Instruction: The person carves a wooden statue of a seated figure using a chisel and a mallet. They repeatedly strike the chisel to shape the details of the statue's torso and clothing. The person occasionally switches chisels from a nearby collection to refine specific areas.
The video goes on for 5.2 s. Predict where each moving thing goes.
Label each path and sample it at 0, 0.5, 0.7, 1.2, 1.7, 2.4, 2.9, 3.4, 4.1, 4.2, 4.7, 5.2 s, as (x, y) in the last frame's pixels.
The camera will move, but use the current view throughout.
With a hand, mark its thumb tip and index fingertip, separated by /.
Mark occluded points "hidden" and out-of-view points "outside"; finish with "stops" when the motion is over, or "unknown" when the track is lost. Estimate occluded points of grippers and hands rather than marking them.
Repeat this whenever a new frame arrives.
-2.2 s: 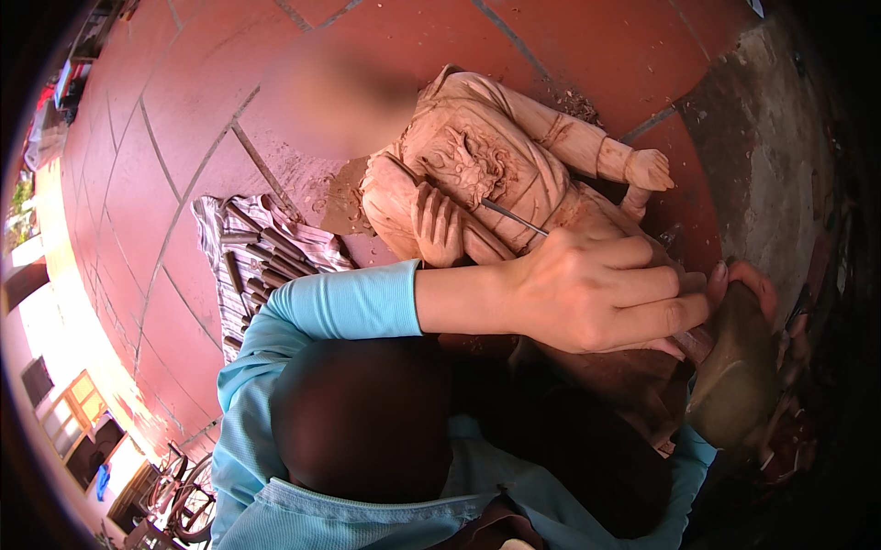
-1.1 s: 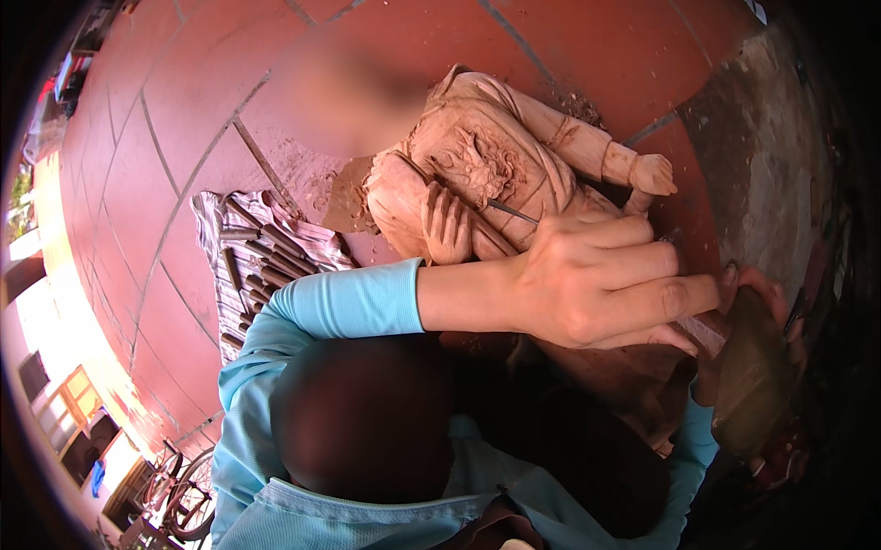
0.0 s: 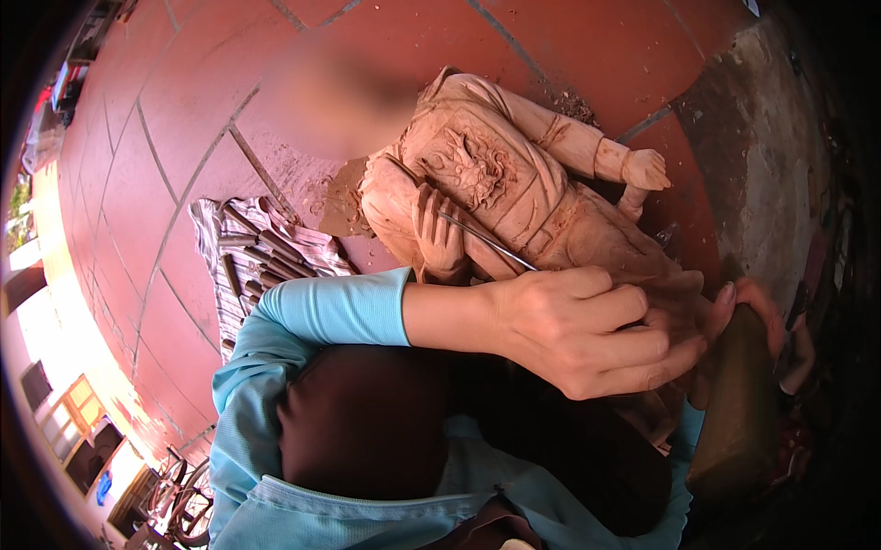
green wooden mallet: (736, 399) (664, 363) (638, 341) (630, 327) (639, 314) (688, 240) (692, 222) (695, 225) (686, 220) (687, 221) (665, 234) (692, 260)
narrow wooden-handled chisel: (544, 275) (540, 297) (454, 280) (453, 298) (273, 237) (283, 308) (289, 301) hidden hidden hidden hidden hidden
flat wooden-handled chisel: hidden hidden hidden hidden hidden hidden hidden hidden (284, 332) (269, 323) (168, 249) (592, 227)
left hand: (640, 341)/(686, 334) (575, 378)/(587, 361) (527, 337)/(533, 314) (528, 369)/(531, 320) (317, 238)/(317, 205) (283, 308)/(274, 292) (295, 289)/(278, 277) (307, 327)/(303, 323) (306, 329)/(302, 330) (292, 322)/(289, 323) (217, 236)/(153, 231) (703, 280)/(717, 224)
right hand: (727, 280)/(774, 314) (687, 283)/(706, 291) (672, 279)/(686, 283) (661, 283)/(674, 272) (657, 283)/(681, 266) (683, 248)/(704, 228) (684, 239)/(704, 218) (691, 245)/(711, 223) (685, 236)/(704, 215) (685, 239)/(704, 217) (675, 250)/(693, 227) (682, 255)/(708, 229)

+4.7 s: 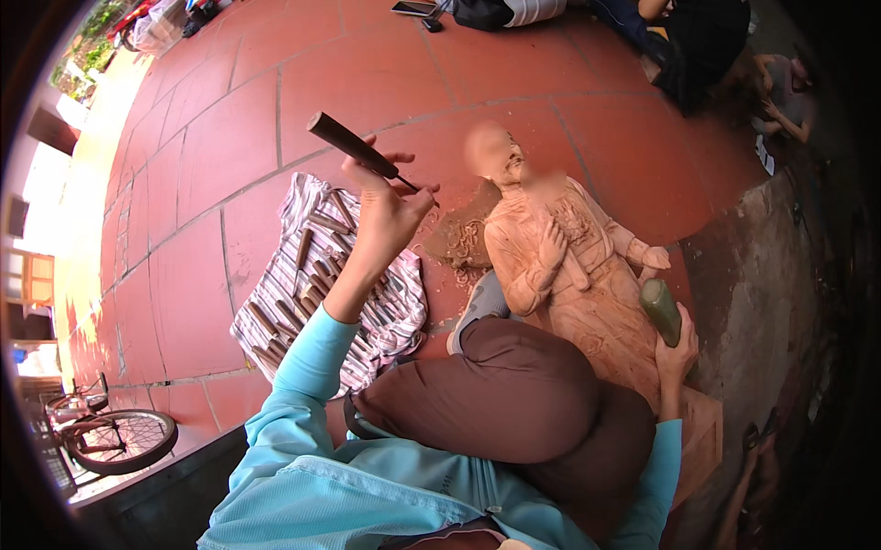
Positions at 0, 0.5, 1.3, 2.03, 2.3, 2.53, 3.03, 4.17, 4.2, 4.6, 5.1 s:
green wooden mallet: (662, 311) (679, 332) (721, 285) (718, 282) (718, 282) (719, 278) (713, 272) (717, 275) (717, 276) (713, 285) (710, 300)
flat wooden-handled chisel: (379, 164) (629, 266) (631, 234) (630, 235) (629, 234) (625, 232) (622, 229) (624, 236) stops
left hand: (422, 182)/(380, 144) (686, 297)/(693, 267) (690, 228)/(676, 214) (690, 227)/(675, 213) (687, 226)/(674, 211) (680, 220)/(668, 206) (674, 209)/(661, 197) (678, 222)/(666, 212) (678, 222)/(666, 212) (678, 229)/(665, 218) (683, 239)/(670, 226)
right hand: (668, 326)/(681, 304) (672, 330)/(691, 311) (708, 277)/(713, 269) (705, 279)/(709, 271) (705, 277)/(710, 270) (704, 275)/(708, 265) (698, 274)/(706, 251) (703, 276)/(707, 264) (703, 277)/(707, 265) (696, 290)/(705, 270) (697, 303)/(706, 284)

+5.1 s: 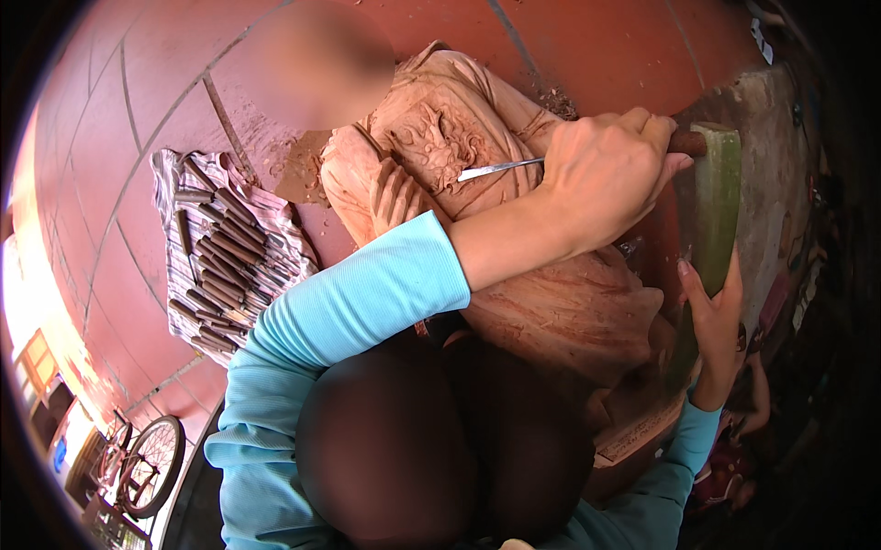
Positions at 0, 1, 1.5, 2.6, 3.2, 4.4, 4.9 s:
green wooden mallet: (710, 254) (730, 252) (718, 258) (741, 250) (757, 254) stops
flat wooden-handled chisel: (566, 157) (572, 164) (568, 175) (571, 163) (570, 171) stops
left hand: (682, 166)/(658, 133) (693, 179)/(683, 138) (686, 201)/(678, 159) (691, 177)/(691, 134) (698, 196)/(700, 143) (693, 215)/(705, 160) (699, 208)/(707, 152)
right hand: (690, 257)/(707, 222) (698, 263)/(713, 239) (689, 275)/(709, 247) (704, 267)/(730, 236) (708, 275)/(749, 245) (703, 282)/(741, 256) (707, 280)/(746, 253)

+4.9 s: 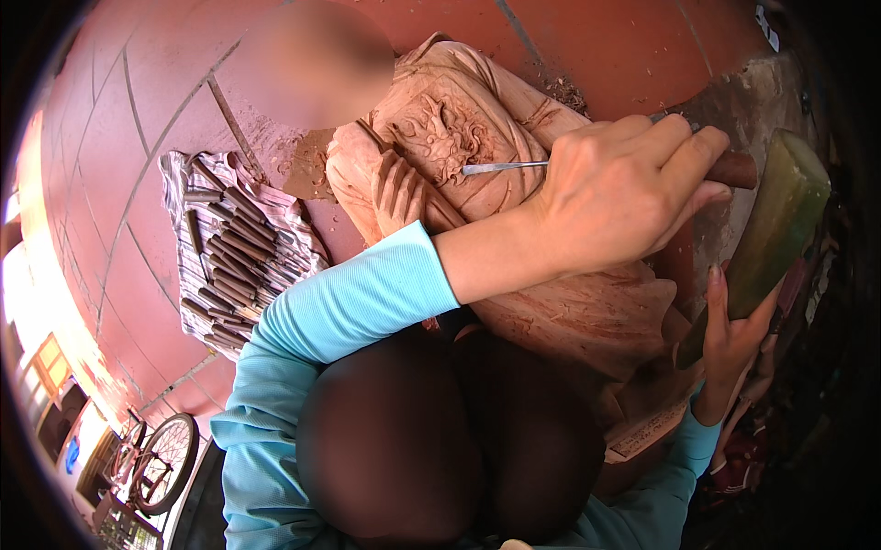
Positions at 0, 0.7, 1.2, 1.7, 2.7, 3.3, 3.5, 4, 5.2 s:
green wooden mallet: (768, 245) (710, 392) (700, 354) (719, 350) (711, 326) (703, 337) (705, 334) (709, 335) (709, 329)
flat wooden-handled chisel: (580, 164) (511, 269) (559, 245) (567, 230) (550, 236) (543, 255) (545, 250) (545, 244) (550, 241)
left hand: (709, 196)/(715, 137) (554, 406)/(573, 357) (637, 329)/(649, 301) (659, 330)/(674, 275) (639, 344)/(667, 294) (613, 364)/(632, 334) (618, 359)/(641, 327) (628, 352)/(651, 315) (638, 340)/(667, 300)
right hand: (719, 271)/(758, 244) (694, 301)/(725, 301) (678, 295)/(724, 285) (687, 304)/(718, 269) (671, 265)/(720, 261) (658, 270)/(715, 277) (660, 272)/(715, 279) (668, 267)/(724, 274) (654, 274)/(700, 255)

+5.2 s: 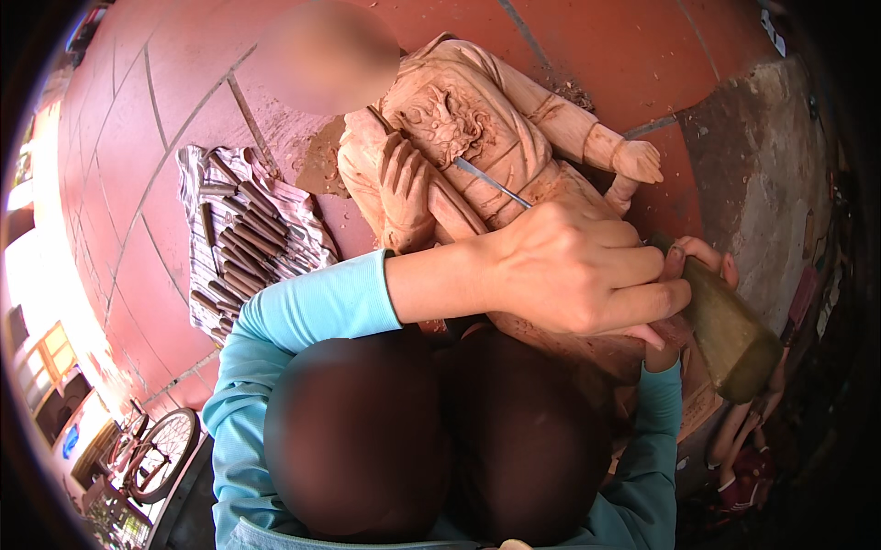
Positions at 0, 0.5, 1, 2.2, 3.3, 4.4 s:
green wooden mallet: (721, 323) (767, 261) (770, 265) (782, 308) (772, 300) (723, 307)
flat wooden-handled chisel: (553, 223) (569, 185) (567, 188) (565, 195) (557, 196) (556, 225)
left hand: (647, 327)/(675, 282) (692, 267)/(713, 207) (684, 269)/(706, 207) (689, 289)/(711, 213) (682, 286)/(712, 226) (637, 328)/(648, 293)
right hand: (663, 268)/(709, 247) (716, 228)/(722, 225) (704, 241)/(734, 213) (719, 232)/(727, 236) (695, 239)/(734, 223) (682, 238)/(725, 229)

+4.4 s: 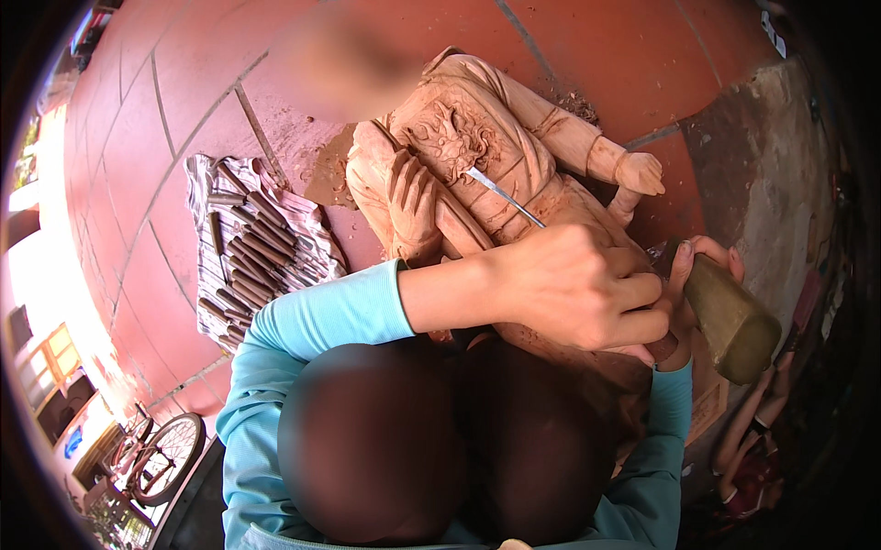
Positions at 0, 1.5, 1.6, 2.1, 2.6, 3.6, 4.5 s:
green wooden mallet: (723, 313) (744, 286) (740, 284) (710, 291) (721, 297) (733, 296) (719, 291)
flat wooden-handled chisel: (557, 238) (581, 215) stops
left hand: (637, 337)/(648, 302) (666, 290)/(654, 254) (663, 288)/(658, 249) (660, 289)/(669, 243) (654, 298)/(668, 249) (668, 294)/(675, 242) (656, 292)/(677, 253)
right hand: (683, 246)/(725, 237) (698, 229)/(728, 220) (702, 226)/(729, 220) (691, 222)/(715, 225) (694, 218)/(706, 225) (698, 221)/(716, 222) (689, 223)/(721, 216)

